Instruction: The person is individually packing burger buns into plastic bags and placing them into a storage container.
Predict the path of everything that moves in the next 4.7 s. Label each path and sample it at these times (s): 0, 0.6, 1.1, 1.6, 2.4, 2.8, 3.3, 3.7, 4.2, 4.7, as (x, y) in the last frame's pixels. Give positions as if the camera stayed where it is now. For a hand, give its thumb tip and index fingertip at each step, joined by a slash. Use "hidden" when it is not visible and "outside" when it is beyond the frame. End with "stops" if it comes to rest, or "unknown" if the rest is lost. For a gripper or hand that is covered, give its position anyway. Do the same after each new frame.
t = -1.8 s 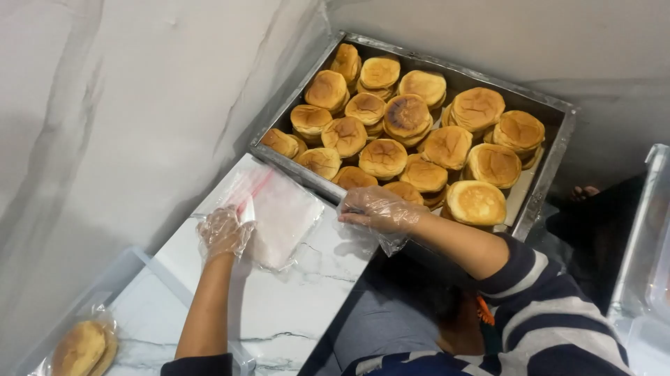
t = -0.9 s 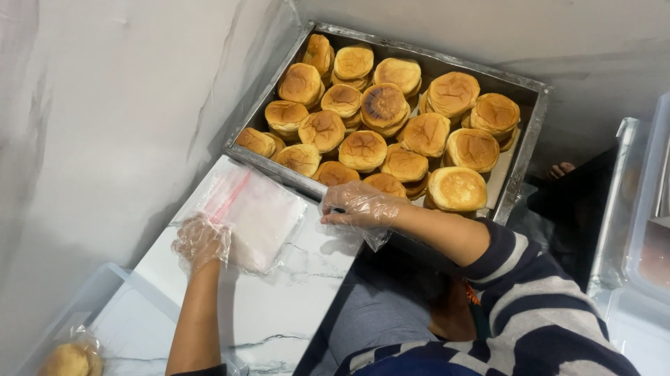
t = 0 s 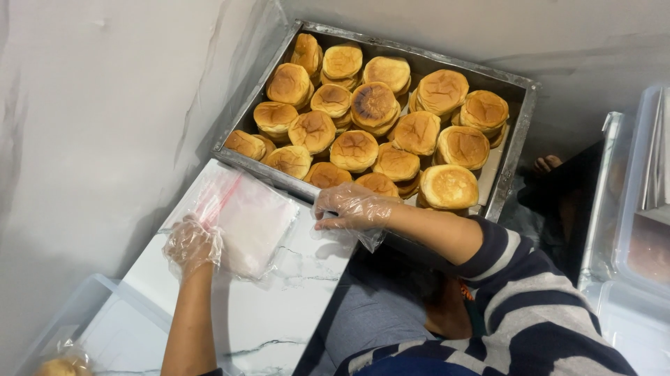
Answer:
clear plastic bag: (232, 223) (221, 225) (210, 231) (233, 194) (320, 160) (325, 179) (323, 188) (320, 200) (319, 207) (326, 218)
left hand: (207, 228)/(189, 226) (194, 227)/(190, 229) (200, 207)/(198, 211) (246, 161)/(252, 162) (267, 197)/(288, 156) (284, 186)/(287, 167) (285, 191)/(289, 170) (275, 192)/(289, 178) (256, 199)/(275, 174) (261, 190)/(295, 168)
right hand: (314, 229)/(321, 219) (314, 231)/(318, 221) (311, 231)/(316, 223) (321, 174)/(318, 145) (349, 146)/(349, 142) (342, 166)/(351, 154) (341, 174)/(342, 160) (336, 165)/(340, 167) (350, 153)/(318, 168) (350, 191)/(321, 184)

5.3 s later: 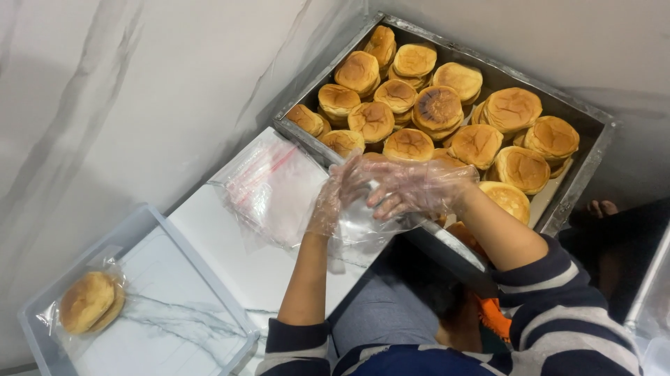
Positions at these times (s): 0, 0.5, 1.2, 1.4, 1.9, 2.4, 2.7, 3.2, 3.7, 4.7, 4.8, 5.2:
clear plastic bag: (377, 207) (374, 211) (352, 211) (347, 206) (340, 200) (338, 203) (335, 201) stops
golden burger bun: (506, 202) (506, 202) (506, 202) (506, 202) (506, 202) (492, 202) (493, 180) (497, 162) (463, 155) stops
left hand: (336, 165)/(356, 155) (322, 162)/(344, 146) (307, 177)/(323, 174) (300, 182)/(313, 177) (295, 180)/(306, 175) (292, 181)/(303, 176) stops
right hand: (390, 176)/(364, 166) (393, 164)/(358, 174) (378, 176)/(354, 180) (389, 170)/(366, 172) (503, 144)/(507, 143) (488, 233)/(504, 197) (488, 184)/(502, 169) (493, 152)/(499, 143) (460, 150)/(467, 141) (484, 128)/(472, 138) (461, 143)/(451, 155) (487, 126)/(479, 129)

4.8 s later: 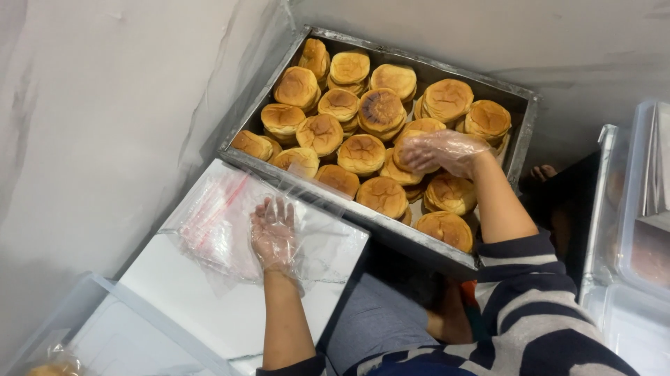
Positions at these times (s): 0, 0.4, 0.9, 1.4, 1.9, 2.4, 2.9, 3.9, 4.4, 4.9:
clear plastic bag: (301, 220) (299, 220) (302, 219) (300, 221) (302, 221) (299, 216) (300, 215) (312, 206) (315, 211) (315, 214)
golden burger bun: (419, 153) (419, 153) (419, 153) (417, 152) (417, 156) (367, 140) (339, 179) (329, 181) (323, 196) (319, 205)
left hand: (251, 214)/(260, 208) (249, 216)/(257, 208) (252, 215)/(261, 207) (251, 215)/(260, 208) (251, 216)/(260, 208) (249, 213)/(260, 202) (245, 214)/(259, 202) (269, 210)/(278, 195) (274, 207)/(289, 194) (281, 206)/(298, 195)
right hand: (409, 140)/(402, 153) (429, 120)/(422, 125) (428, 122)/(433, 117) (404, 150)/(425, 146) (408, 148)/(413, 141) (379, 131)/(379, 125) (352, 167)/(346, 159) (344, 170)/(340, 165) (337, 183)/(330, 177) (328, 196)/(316, 178)

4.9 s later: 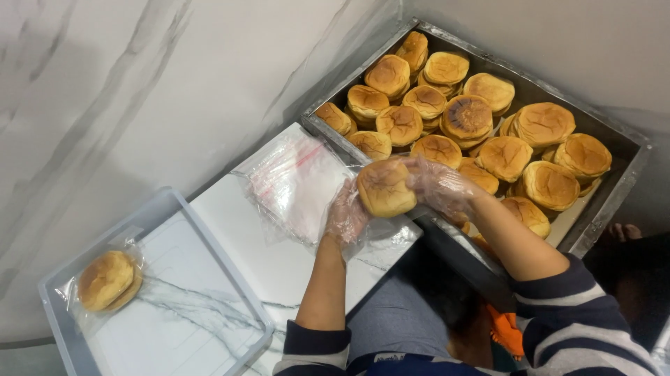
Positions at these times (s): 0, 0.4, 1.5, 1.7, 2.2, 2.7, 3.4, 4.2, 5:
clear plastic bag: (381, 195) (377, 199) (374, 208) (369, 201) (369, 207) (370, 207) (370, 208) (382, 209) (149, 313)
golden burger bun: (387, 188) (378, 196) (379, 213) (373, 206) (374, 213) (374, 211) (374, 209) (378, 211) (148, 313)
left hand: (350, 179)/(367, 174) (356, 179)/(374, 176) (344, 191)/(349, 186) (333, 197)/(339, 198) (339, 213)/(341, 216) (340, 221)/(335, 211) (335, 219)/(336, 216) (340, 204)/(347, 198) (105, 333)/(105, 334)
right hand: (403, 180)/(394, 161) (398, 182)/(389, 168) (402, 173)/(409, 173) (403, 178)/(406, 176) (403, 188)/(405, 179) (415, 187)/(407, 182) (404, 192)/(404, 190) (412, 176)/(402, 179) (411, 169)/(403, 179)

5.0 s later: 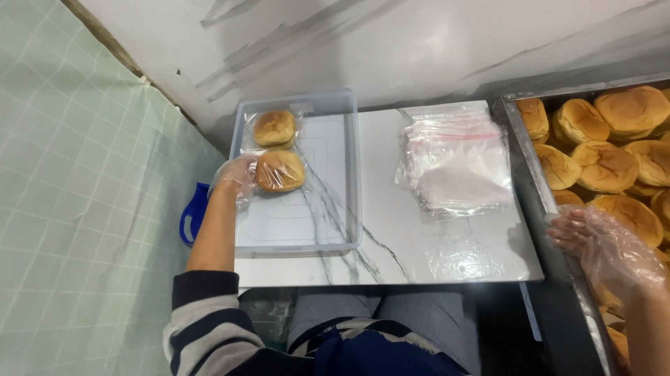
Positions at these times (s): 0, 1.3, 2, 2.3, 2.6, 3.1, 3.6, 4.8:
left hand: (260, 160)/(257, 161) (311, 166)/(270, 143) (393, 106)/(395, 112) (390, 104)/(393, 110) (398, 111)/(401, 118) (402, 118)/(409, 110) (411, 94)/(416, 88) (439, 153)/(440, 120)
right hand: (588, 213)/(565, 216) (605, 211)/(586, 219) (639, 209)/(622, 208) (634, 209)/(620, 208) (622, 211)/(606, 209) (613, 209)/(598, 208) (608, 211)/(593, 212) (608, 215)/(590, 215)

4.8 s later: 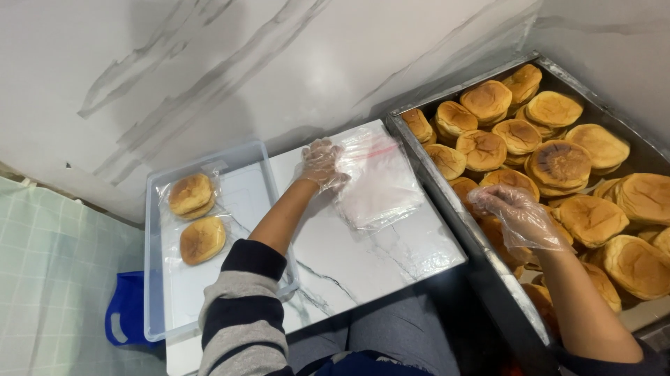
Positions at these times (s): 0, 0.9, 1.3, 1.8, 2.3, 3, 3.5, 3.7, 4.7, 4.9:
left hand: (348, 177)/(341, 149) (347, 185)/(338, 156) (347, 181)/(342, 154) (347, 172)/(344, 165) (347, 169)/(349, 165) (336, 129)/(344, 148) (337, 130)/(345, 149) (340, 129)/(346, 150) (344, 141)/(341, 146) (349, 143)/(343, 146)
right hand: (481, 195)/(471, 198) (474, 199)/(467, 203) (464, 203)/(461, 201) stops

